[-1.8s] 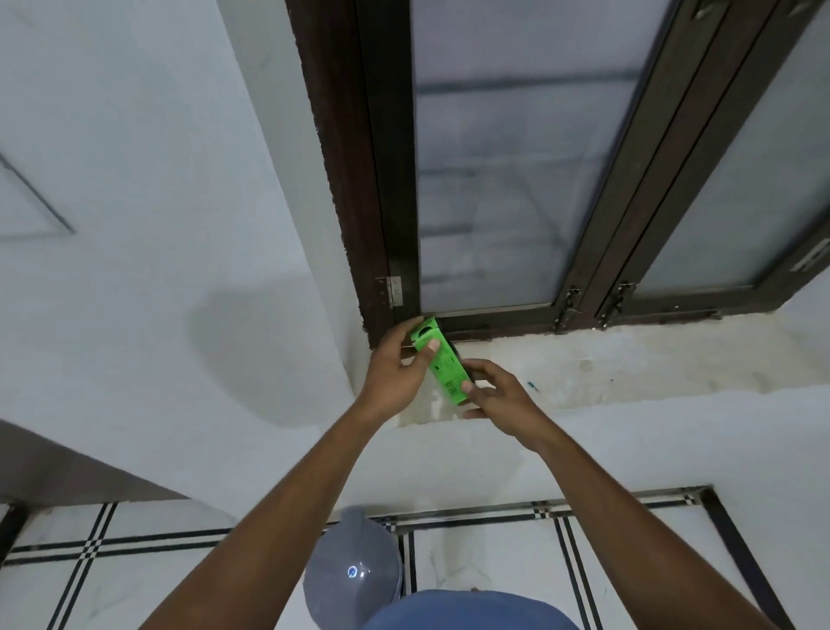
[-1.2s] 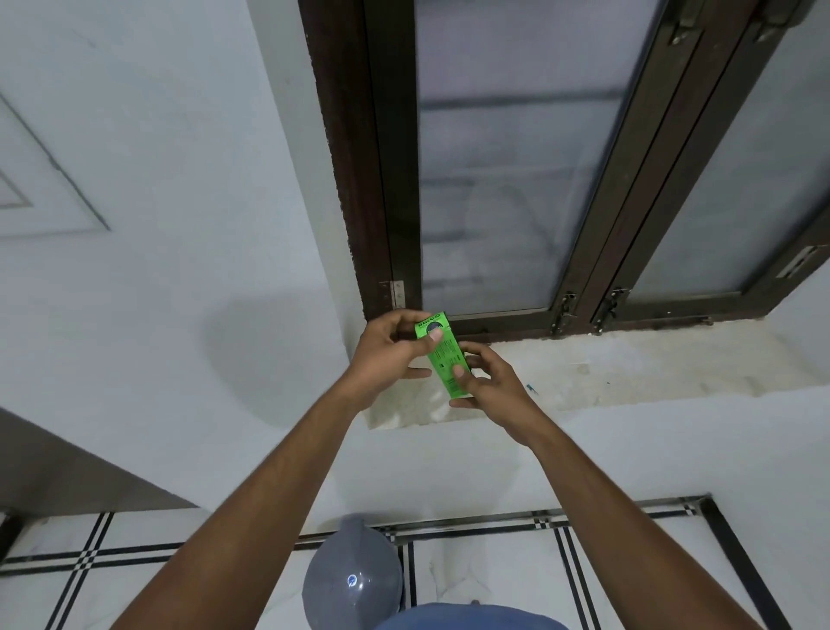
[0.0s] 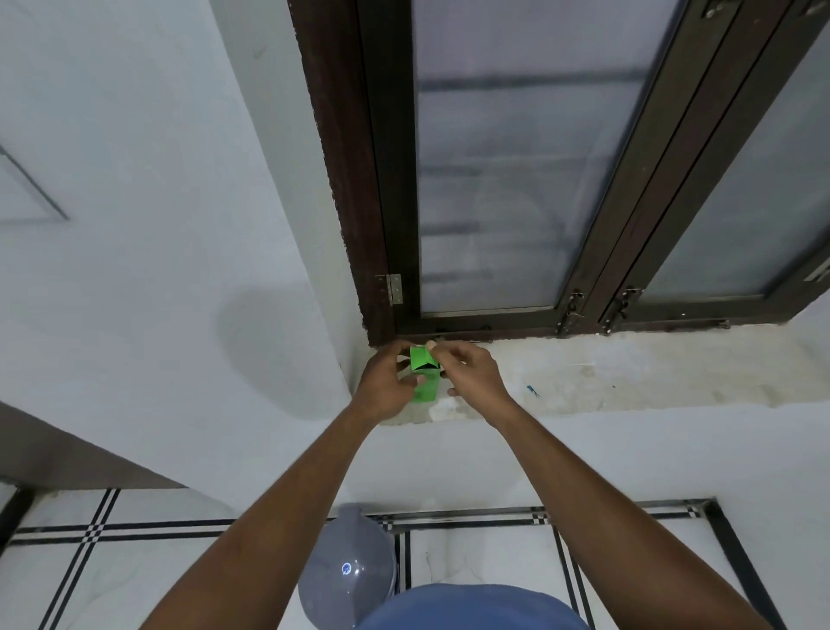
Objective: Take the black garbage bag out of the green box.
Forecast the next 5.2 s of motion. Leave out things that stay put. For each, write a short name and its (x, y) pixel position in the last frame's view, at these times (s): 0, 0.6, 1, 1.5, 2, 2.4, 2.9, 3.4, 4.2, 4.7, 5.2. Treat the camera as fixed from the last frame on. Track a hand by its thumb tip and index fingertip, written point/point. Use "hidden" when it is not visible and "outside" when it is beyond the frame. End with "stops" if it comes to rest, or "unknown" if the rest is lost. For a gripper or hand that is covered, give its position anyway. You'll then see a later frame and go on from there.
small green cardboard box: (425, 372) (425, 372) (418, 375) (428, 372) (431, 376) (435, 378) (437, 376) (436, 364) (444, 375) stops
roll of black garbage bags: hidden hidden hidden (426, 359) (433, 360) (431, 359) (426, 352) (421, 292) (439, 354) (425, 365) (414, 351)
left hand: (421, 379)/(416, 350) (416, 381)/(418, 348) (421, 346)/(411, 349) (408, 361)/(415, 355) (418, 345)/(421, 335) (429, 369)/(428, 349) (433, 369)/(419, 359) (392, 275)/(389, 276) (420, 300)/(422, 319) (428, 339)/(440, 344) (426, 327)/(432, 329)
right hand: (432, 341)/(432, 344) (452, 356)/(441, 346) (442, 385)/(428, 351) (407, 379)/(431, 346) (418, 374)/(430, 351) (419, 377)/(431, 352) (418, 377)/(429, 356) (420, 381)/(448, 353) (477, 346)/(474, 327) (479, 352)/(471, 351) (522, 345)/(514, 345)

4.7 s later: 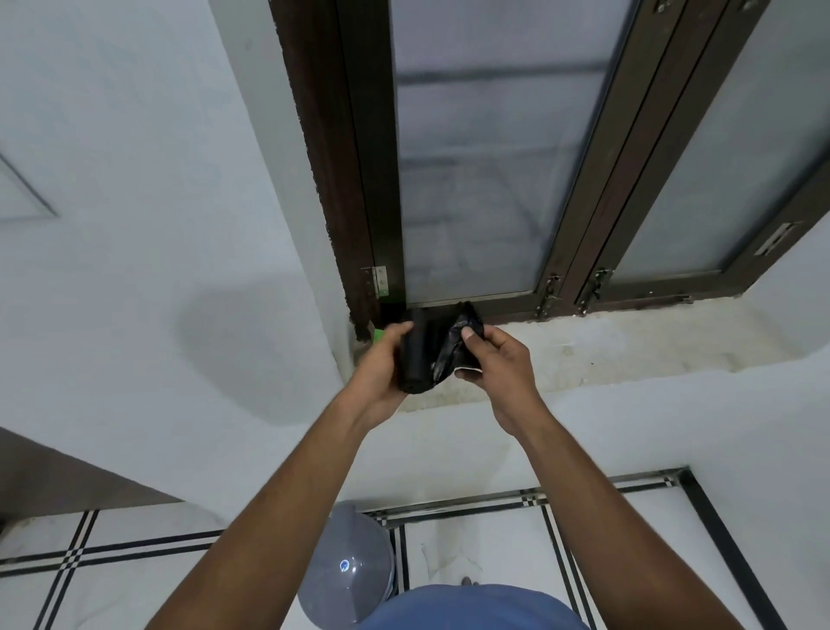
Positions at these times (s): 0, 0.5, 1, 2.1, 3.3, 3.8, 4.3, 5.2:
roll of black garbage bags: (415, 351) (404, 337) (402, 339) (397, 343) (404, 322) (406, 319) (396, 324) (395, 333)
single black garbage bag: hidden (471, 334) (485, 316) (480, 364) (464, 377) (474, 385) (462, 398) (462, 390)
left hand: (417, 325)/(428, 330) (415, 313)/(420, 316) (410, 312)/(405, 312) (391, 305)/(410, 317) (400, 293)/(420, 298) (405, 292)/(417, 293) (384, 291)/(407, 299) (386, 287)/(412, 301)
right hand: (466, 334)/(459, 334) (506, 326)/(498, 327) (537, 303)/(533, 302) (465, 343)/(460, 356) (489, 323)/(481, 335) (497, 333)/(489, 340) (486, 338)/(479, 351) (466, 312)/(453, 307)

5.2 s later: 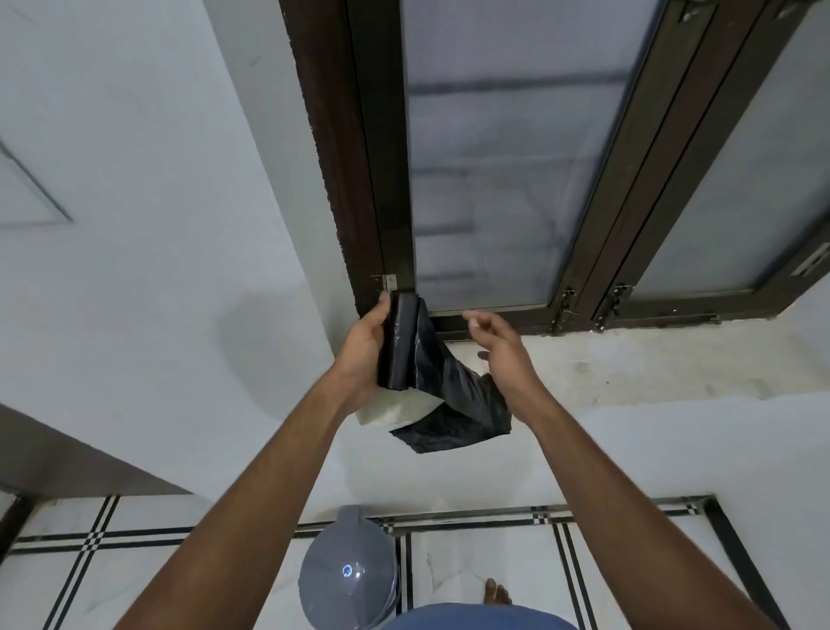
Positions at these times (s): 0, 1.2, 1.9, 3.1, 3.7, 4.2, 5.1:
roll of black garbage bags: (399, 342) (388, 356) (388, 349) (397, 360) (395, 355) (402, 358) (404, 377)
single black garbage bag: (464, 403) (484, 411) (473, 417) (455, 406) (469, 419) (487, 420) (487, 416)
left hand: (391, 295)/(419, 310) (426, 313)/(414, 314) (420, 303)/(409, 307) (425, 325)/(417, 317) (416, 316)/(404, 311) (424, 317)/(414, 311) (427, 338)/(416, 335)
right hand: (473, 323)/(460, 318) (437, 312)/(434, 322) (439, 327)/(443, 337) (444, 321)/(438, 341) (462, 311)/(455, 326) (467, 327)/(471, 358) (521, 329)/(519, 352)

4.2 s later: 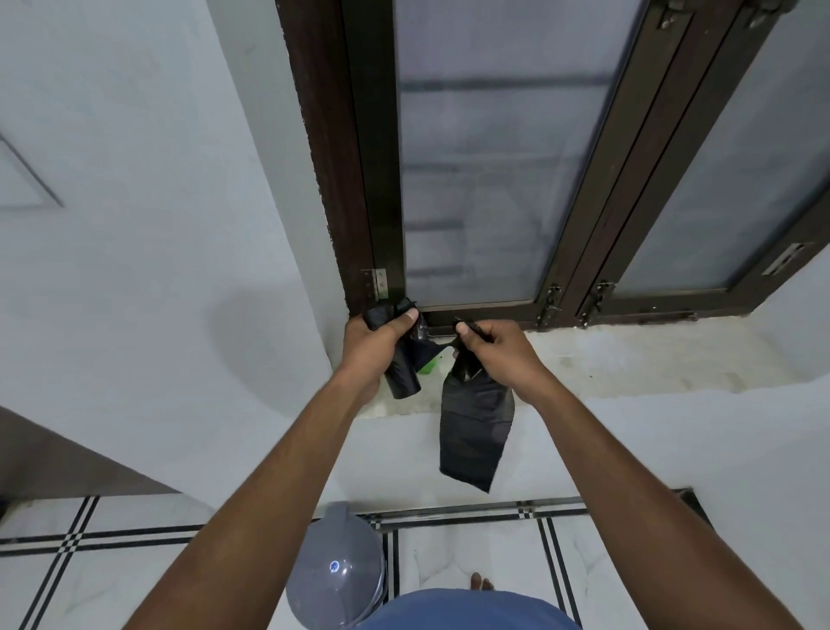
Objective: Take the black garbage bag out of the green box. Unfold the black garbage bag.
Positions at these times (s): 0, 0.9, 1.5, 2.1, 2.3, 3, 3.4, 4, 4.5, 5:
roll of black garbage bags: (393, 353) (394, 371) (395, 415) (423, 412) (446, 419) (469, 409) (448, 415) (431, 408) (432, 373) (414, 388)
single black garbage bag: (476, 413) (477, 411) (474, 356) (506, 346) (512, 352) (542, 347) (515, 346) (502, 350) (513, 356) (513, 356)
left hand: (415, 313)/(405, 307) (418, 333)/(407, 330) (451, 390)/(437, 382) (446, 387)/(429, 391) (468, 399)/(456, 393) (495, 396)/(481, 375) (474, 403)/(456, 379) (457, 369)/(453, 380) (434, 330)/(437, 337) (415, 333)/(415, 355)
right hand: (457, 323)/(460, 353) (509, 325)/(507, 348) (493, 256)/(467, 278) (609, 301)/(591, 317) (618, 315)/(601, 335) (617, 295)/(623, 303) (466, 372)/(477, 355) (491, 355)/(494, 345) (458, 359)/(451, 375) (431, 376)/(427, 383)

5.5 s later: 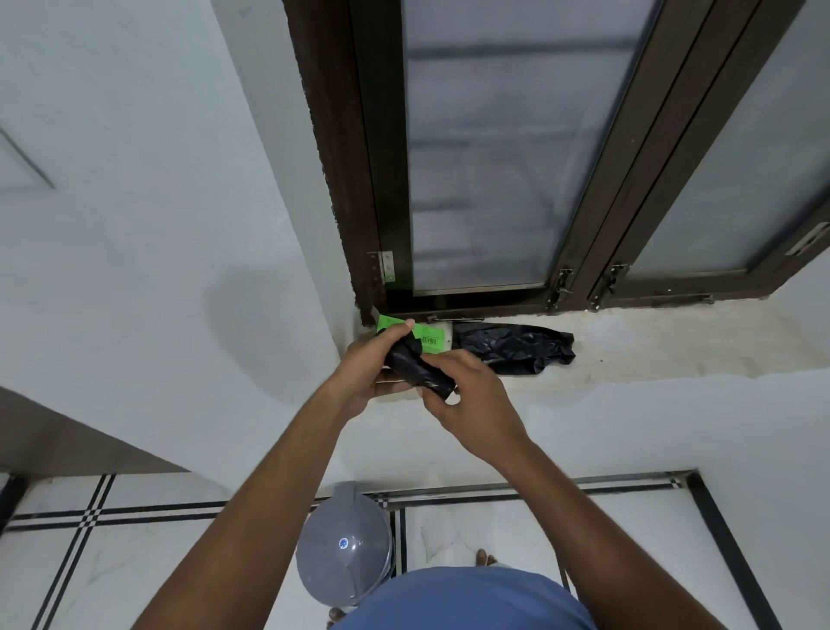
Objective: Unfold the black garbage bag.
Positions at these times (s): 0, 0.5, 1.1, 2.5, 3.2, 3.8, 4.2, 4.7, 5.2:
small green cardboard box: (420, 334) (420, 334) (420, 334) (410, 335) (431, 336) (434, 333) (433, 334) (430, 338) (437, 346)
roll of black garbage bags: (419, 366) (435, 365) (449, 360) (397, 379) (401, 371) (399, 351) (399, 347) (396, 277) (415, 309)
left hand: (416, 323)/(416, 339) (421, 327)/(422, 340) (427, 357)/(424, 323) (382, 373)/(373, 363) (393, 364)/(383, 347) (389, 346)/(383, 327) (389, 343)/(380, 323) (388, 276)/(373, 251) (408, 306)/(408, 278)
right hand: (424, 390)/(423, 353) (457, 381)/(445, 356) (475, 328)/(482, 327) (422, 340)/(435, 324) (427, 357)/(442, 301) (436, 364)/(439, 307) (431, 357)/(437, 308) (411, 339)/(431, 314) (421, 350)/(439, 323)

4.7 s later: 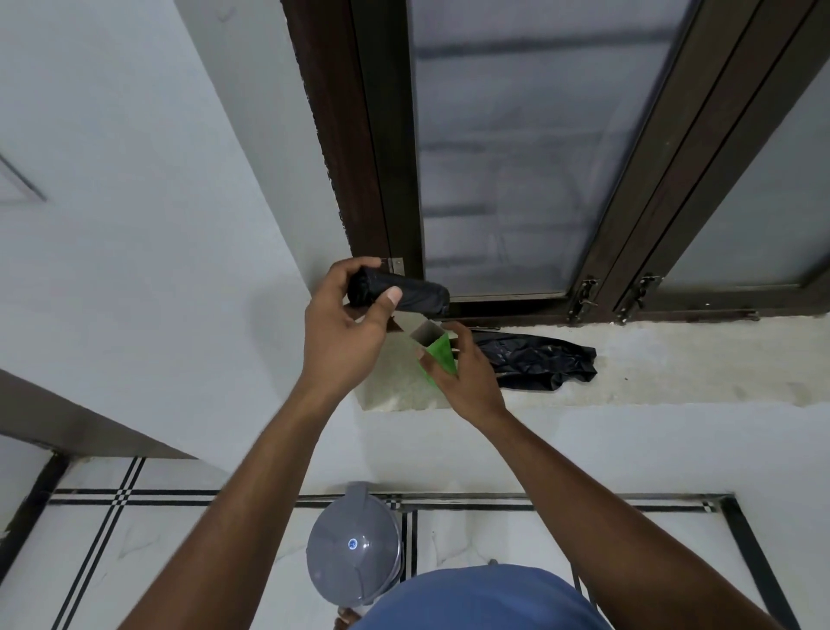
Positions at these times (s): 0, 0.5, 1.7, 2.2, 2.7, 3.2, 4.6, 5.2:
roll of black garbage bags: (399, 291) (422, 322) (442, 344) hidden hidden hidden hidden hidden
left hand: (391, 289)/(376, 263) (414, 318)/(415, 289) (403, 345)/(401, 338) (425, 354)/(418, 328) (428, 352)/(422, 341) (428, 349)/(424, 348) (451, 359)/(433, 348) (447, 360)/(431, 353)
right hand: (418, 351)/(442, 325) (429, 362)/(449, 334) (437, 371)/(469, 337) (448, 358)/(442, 342) (447, 358)/(457, 336) (449, 350)/(452, 341) (440, 348)/(441, 323) (439, 346)/(449, 323)

